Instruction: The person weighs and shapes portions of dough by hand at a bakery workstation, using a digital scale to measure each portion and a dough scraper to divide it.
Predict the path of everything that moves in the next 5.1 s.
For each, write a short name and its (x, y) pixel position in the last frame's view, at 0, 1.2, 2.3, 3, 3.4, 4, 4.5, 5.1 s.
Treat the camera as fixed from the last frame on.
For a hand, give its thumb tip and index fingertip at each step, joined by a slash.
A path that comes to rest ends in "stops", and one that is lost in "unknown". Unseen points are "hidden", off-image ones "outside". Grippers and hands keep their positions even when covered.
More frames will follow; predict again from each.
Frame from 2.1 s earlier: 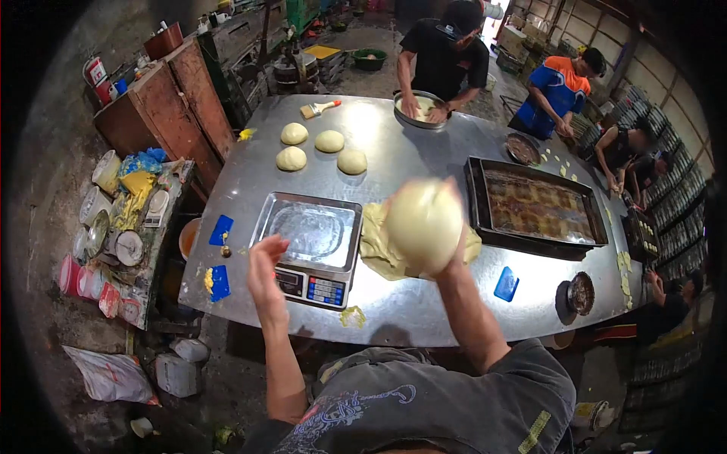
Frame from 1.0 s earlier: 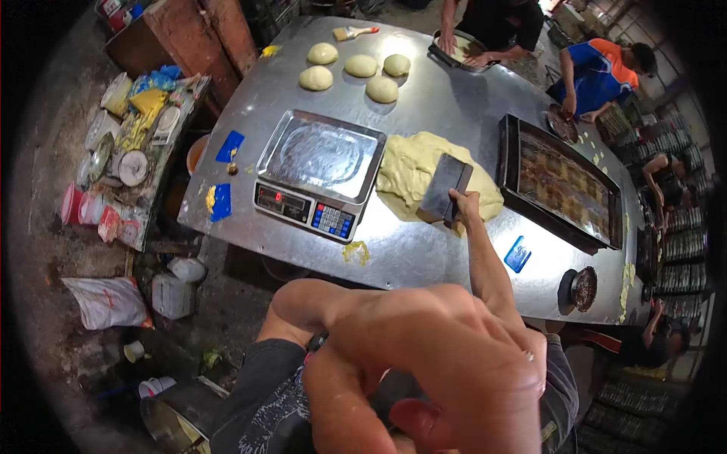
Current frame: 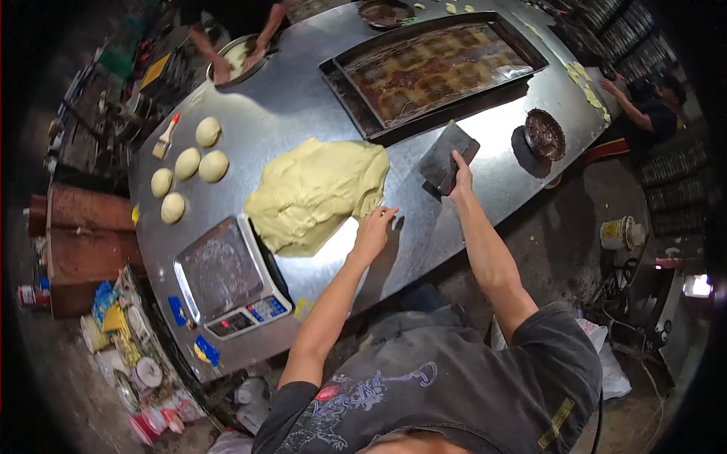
metal dough scraper: (448, 158) (470, 179) (348, 280) (350, 278) (413, 251) (381, 256) (329, 281) (323, 264)
yellow dough portion: hidden hidden (373, 291) (210, 273) stops
left hand: (383, 221)/(392, 206) (366, 159)/(372, 146) (373, 317)/(374, 303) (226, 286)/(200, 281) (316, 264)/(307, 250) (345, 267)/(338, 264) (311, 301)/(316, 302) (229, 280)/(222, 276)
right hand: (452, 152)/(447, 151) (476, 172)/(473, 170) (360, 279)/(357, 267) (349, 279)/(344, 258) (408, 251)/(409, 238) (379, 261)/(383, 245) (329, 283)/(327, 270) (323, 256)/(326, 244)

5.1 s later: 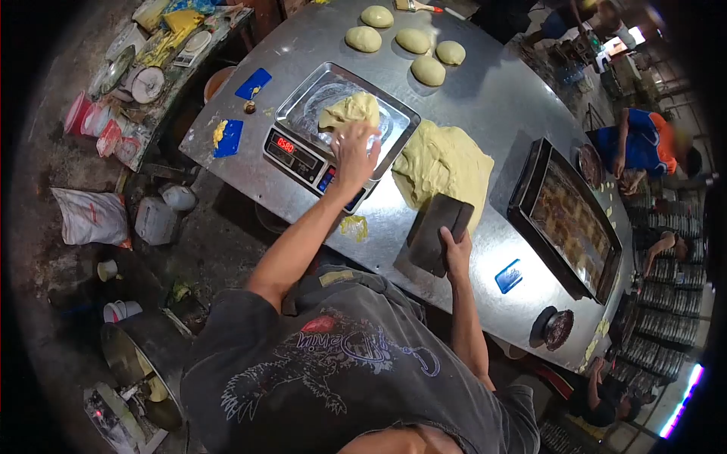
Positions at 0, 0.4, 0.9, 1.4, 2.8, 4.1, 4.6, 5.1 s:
metal dough scraper: (440, 233) (463, 259) (454, 243) (489, 236) (463, 224) (444, 218) stops
left hand: (380, 146)/(378, 135) (434, 245)/(437, 232) (425, 251)/(420, 245) (433, 248)/(442, 222) (458, 179)/(452, 164) (348, 166)/(357, 163) (316, 175)/(325, 180) (313, 169)/(321, 174)
right hand: (444, 228)/(449, 223) (472, 257)/(476, 250) (460, 249)/(469, 240) (493, 236)/(502, 231) (470, 223)/(476, 219) (357, 247)/(358, 243) (430, 146)/(428, 146) (466, 174)/(461, 176)

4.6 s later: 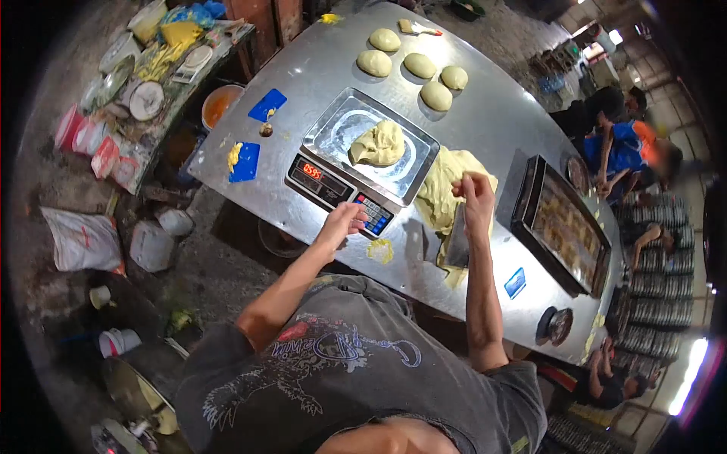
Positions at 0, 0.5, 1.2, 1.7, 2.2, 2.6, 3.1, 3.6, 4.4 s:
metal dough scraper: (458, 238) (458, 238) (463, 235) (497, 261) (453, 254) (486, 245) (487, 259) (491, 252) (482, 236)
left hand: (355, 204)/(362, 208) (354, 198)/(360, 202) (451, 232)/(451, 233) (450, 258)/(448, 248) (415, 213)/(411, 208) (427, 185)/(407, 153) (445, 210)/(447, 200) (447, 255)/(450, 243) (383, 194)/(379, 188)
right hand: (464, 177)/(461, 176) (486, 197)/(480, 199) (467, 242)/(483, 237) (499, 257)/(502, 252) (458, 249)/(465, 242) (497, 241)/(498, 236) (498, 255)/(496, 251) (503, 249)/(505, 244) (372, 154)/(375, 142)

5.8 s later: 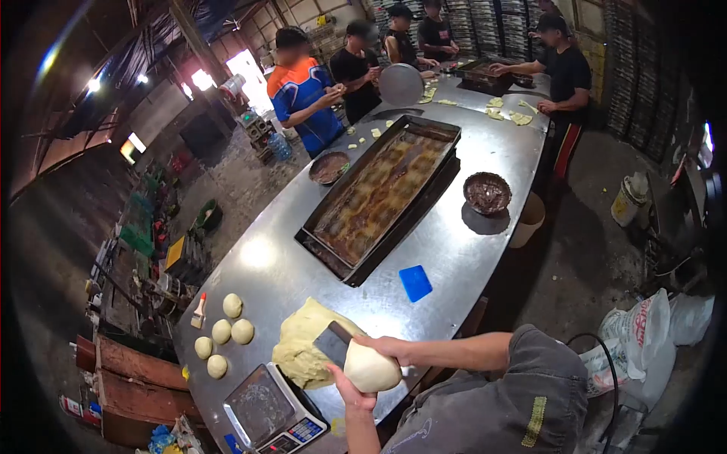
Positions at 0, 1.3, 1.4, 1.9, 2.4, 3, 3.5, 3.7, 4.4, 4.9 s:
metal dough scraper: (334, 343) (334, 343) (334, 343) (334, 343) (334, 343) (334, 343) (334, 343) (340, 353) (310, 343) (377, 292)
yellow dough portion: (371, 367) (331, 381) (334, 388) (328, 386) (365, 379) (375, 395) (258, 290) stops
left hand: (326, 365)/(356, 349) (283, 423)/(293, 407) (287, 418)/(295, 403) (258, 421)/(271, 401) (296, 401)/(319, 370) (242, 440)/(244, 420) outside outside (261, 433)/(266, 425) (382, 359)/(360, 346)
right hand: (356, 335)/(349, 353) (287, 386)/(295, 390) (282, 402)/(294, 402) (274, 397)/(272, 396) (311, 409)/(300, 393) (292, 389)/(299, 423) (260, 327)/(262, 325) (332, 336)/(341, 332) (321, 349)/(317, 339) (376, 292)/(377, 288)

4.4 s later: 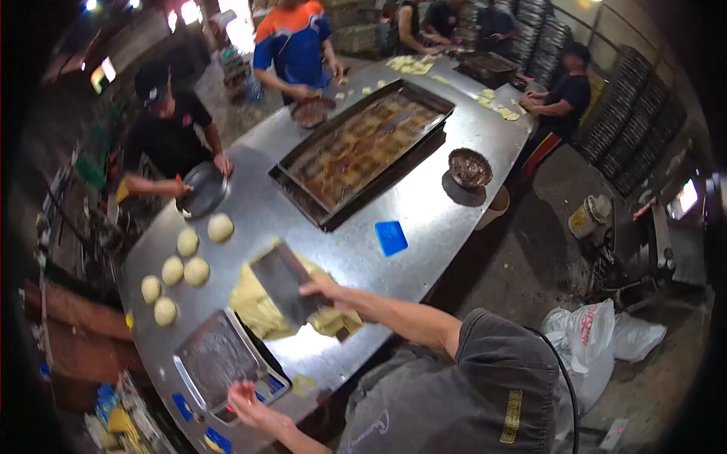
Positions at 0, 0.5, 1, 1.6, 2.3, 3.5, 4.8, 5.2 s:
metal dough scraper: (289, 284) (366, 237) (312, 316) (313, 341) (350, 294) (293, 340) (302, 366) (272, 349)
lumpy yellow dough portion: hidden hidden (341, 327) (220, 352) (207, 355) stops
left hand: (235, 393)/(237, 382) (354, 310)/(334, 294) (339, 335)/(328, 325) (228, 366)/(197, 364) (322, 321)/(304, 316) (216, 360)/(196, 357) (297, 403)/(299, 396) (234, 419)/(225, 413)
right hand: (301, 291)/(294, 280) (368, 235)/(365, 231) (329, 310)/(324, 299) (318, 335)/(315, 322) (353, 288)/(355, 277) (301, 331)/(302, 321) (304, 354)/(302, 346) (279, 329)/(281, 320)

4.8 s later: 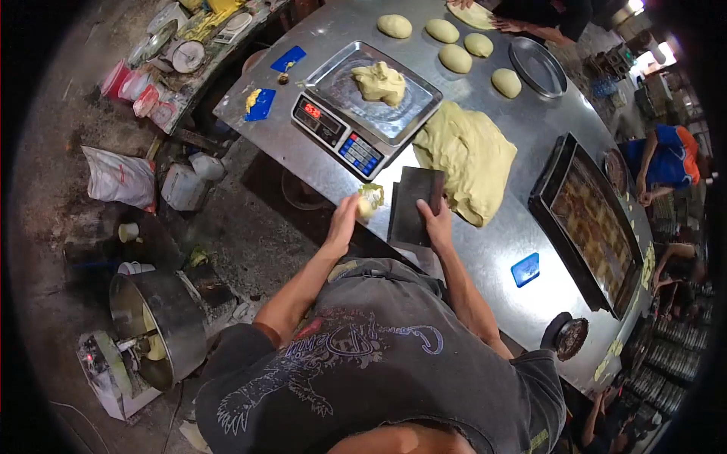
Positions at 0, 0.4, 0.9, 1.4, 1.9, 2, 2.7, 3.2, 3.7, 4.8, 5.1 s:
metal dough scraper: (416, 205) (444, 177) (474, 216) (507, 240) (442, 206) (444, 204) (471, 194) (487, 247) (449, 185) (476, 213) (493, 243)
left hand: (358, 198)/(363, 198) (335, 132)/(331, 117) (417, 127)/(416, 102) (476, 193)/(478, 184) (438, 183)/(435, 178) (420, 180)/(416, 177) (381, 71)/(353, 50) (461, 171)/(461, 161) (442, 184)/(438, 178) (409, 107)/(402, 101) (456, 145)/(450, 160)
right hand: (421, 201)/(426, 196) (450, 172)/(455, 171) (480, 215)/(484, 214) (513, 239)/(516, 238) (447, 201)/(454, 193) (450, 199)/(454, 195) (475, 191)/(480, 188) (495, 244)/(498, 242) (451, 186)/(460, 183) (486, 213)/(489, 212) (501, 240)/(502, 239)

